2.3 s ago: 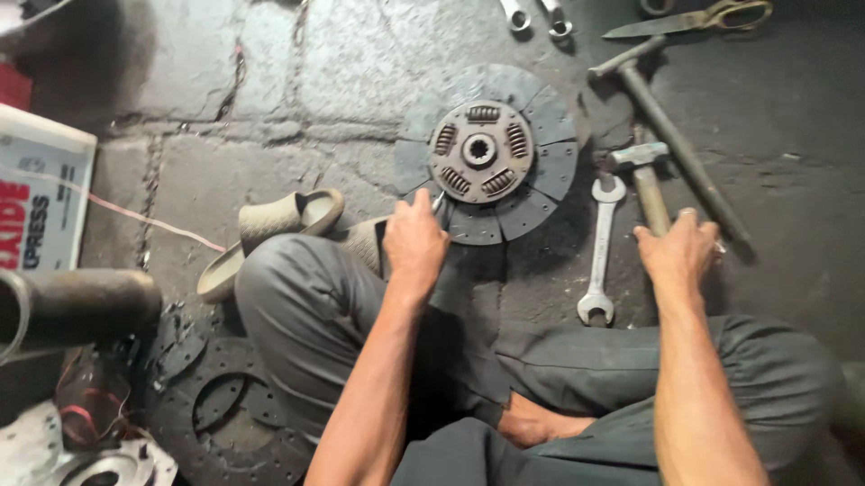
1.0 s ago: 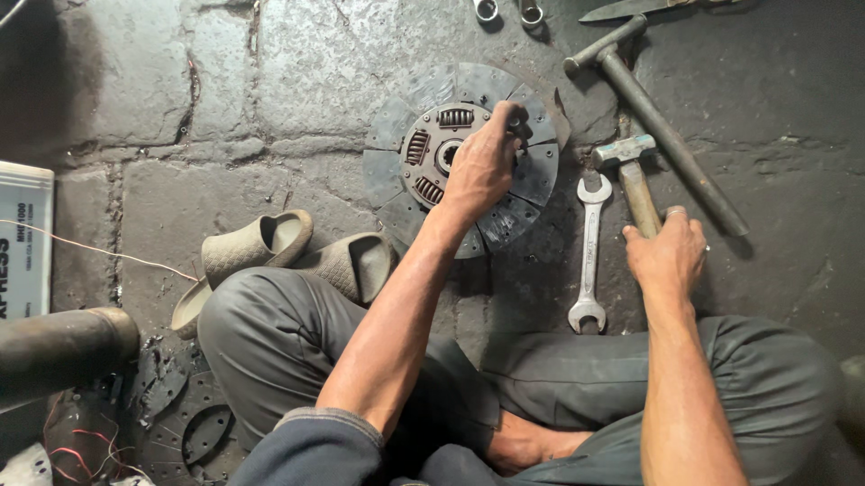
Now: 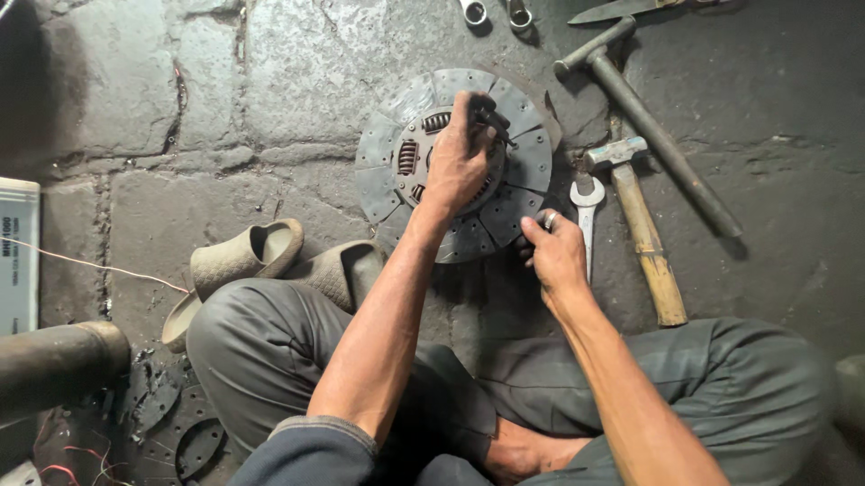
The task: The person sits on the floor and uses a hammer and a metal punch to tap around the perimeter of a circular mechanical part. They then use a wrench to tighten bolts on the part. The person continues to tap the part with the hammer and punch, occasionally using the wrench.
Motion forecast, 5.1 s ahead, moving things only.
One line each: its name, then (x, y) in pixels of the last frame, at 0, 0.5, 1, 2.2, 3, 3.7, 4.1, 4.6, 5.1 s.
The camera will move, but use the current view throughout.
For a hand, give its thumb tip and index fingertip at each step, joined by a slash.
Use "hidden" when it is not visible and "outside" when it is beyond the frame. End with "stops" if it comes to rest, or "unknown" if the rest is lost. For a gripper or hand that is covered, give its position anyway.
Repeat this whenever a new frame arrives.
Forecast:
wooden-handled hammer: (641, 223) (641, 223) (641, 223) (791, 125) (603, 203) (681, 69) (793, 55) (789, 123) (723, 180)
short metal punch: (495, 124) (499, 126) (514, 130) (521, 138) (528, 134) (538, 129) (541, 128) (545, 129) (549, 128)
left hand: (489, 132)/(484, 100) (498, 142)/(498, 114) (517, 149)/(522, 123) (522, 153)/(520, 128) (524, 148)/(525, 126) (531, 147)/(531, 126) (535, 147)/(536, 129) stops
right hand: (524, 221)/(522, 232) (516, 229)/(510, 231) (517, 231)/(513, 235) (762, 190)/(783, 173) (573, 202)/(603, 177) (600, 138)/(637, 119) (701, 118)/(746, 73) (649, 159)/(722, 111) (638, 118)/(701, 71)

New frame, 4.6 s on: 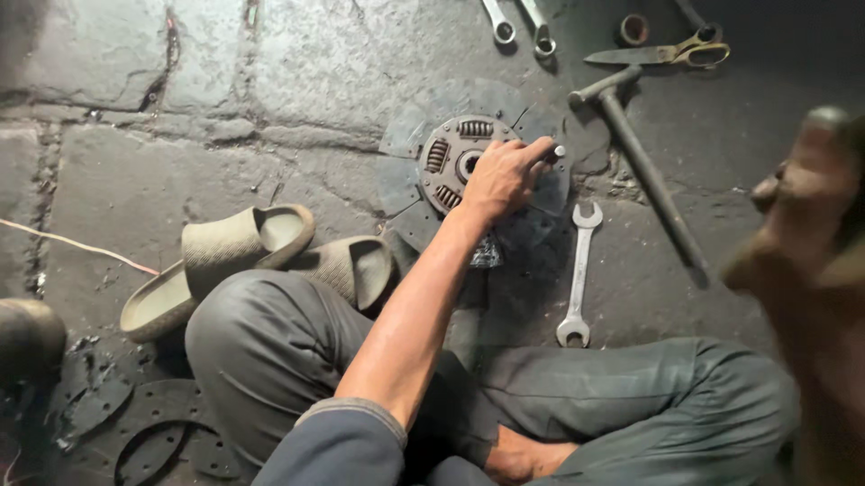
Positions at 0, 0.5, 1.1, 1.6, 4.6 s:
wooden-handled hammer: (824, 189) (780, 228) (684, 333) (650, 292) hidden
right hand: (688, 200)/(759, 169) (700, 164)/(761, 133) (668, 314)/(666, 307) (685, 286)/(623, 281) unknown

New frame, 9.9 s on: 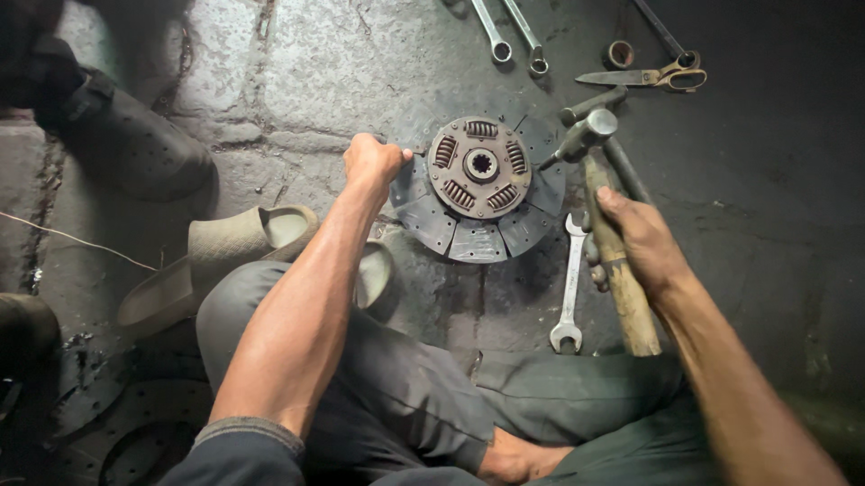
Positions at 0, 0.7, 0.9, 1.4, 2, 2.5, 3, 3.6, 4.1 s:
wooden-handled hammer: (610, 227) (758, 241) (703, 203) (679, 246) (628, 251) (601, 266) stops
short metal punch: (549, 162) (549, 162) (549, 162) (549, 162) (549, 162) (509, 335) (558, 240) (508, 148) (533, 148)
left hand: (409, 154)/(383, 155) (408, 151)/(380, 151) (407, 153)/(380, 152) (409, 160)/(382, 157) (407, 159)/(386, 170) (431, 132)/(414, 123) (550, 244)/(551, 232) (516, 155)/(512, 118) (531, 165)/(540, 133)
right hand: (604, 189)/(590, 224) (743, 163)/(681, 195) (685, 171)/(633, 203) (699, 224)/(657, 257) (591, 276)/(624, 266) (496, 343)/(520, 336) (542, 255)/(537, 240) (569, 266)/(572, 269) (583, 266)/(582, 270)

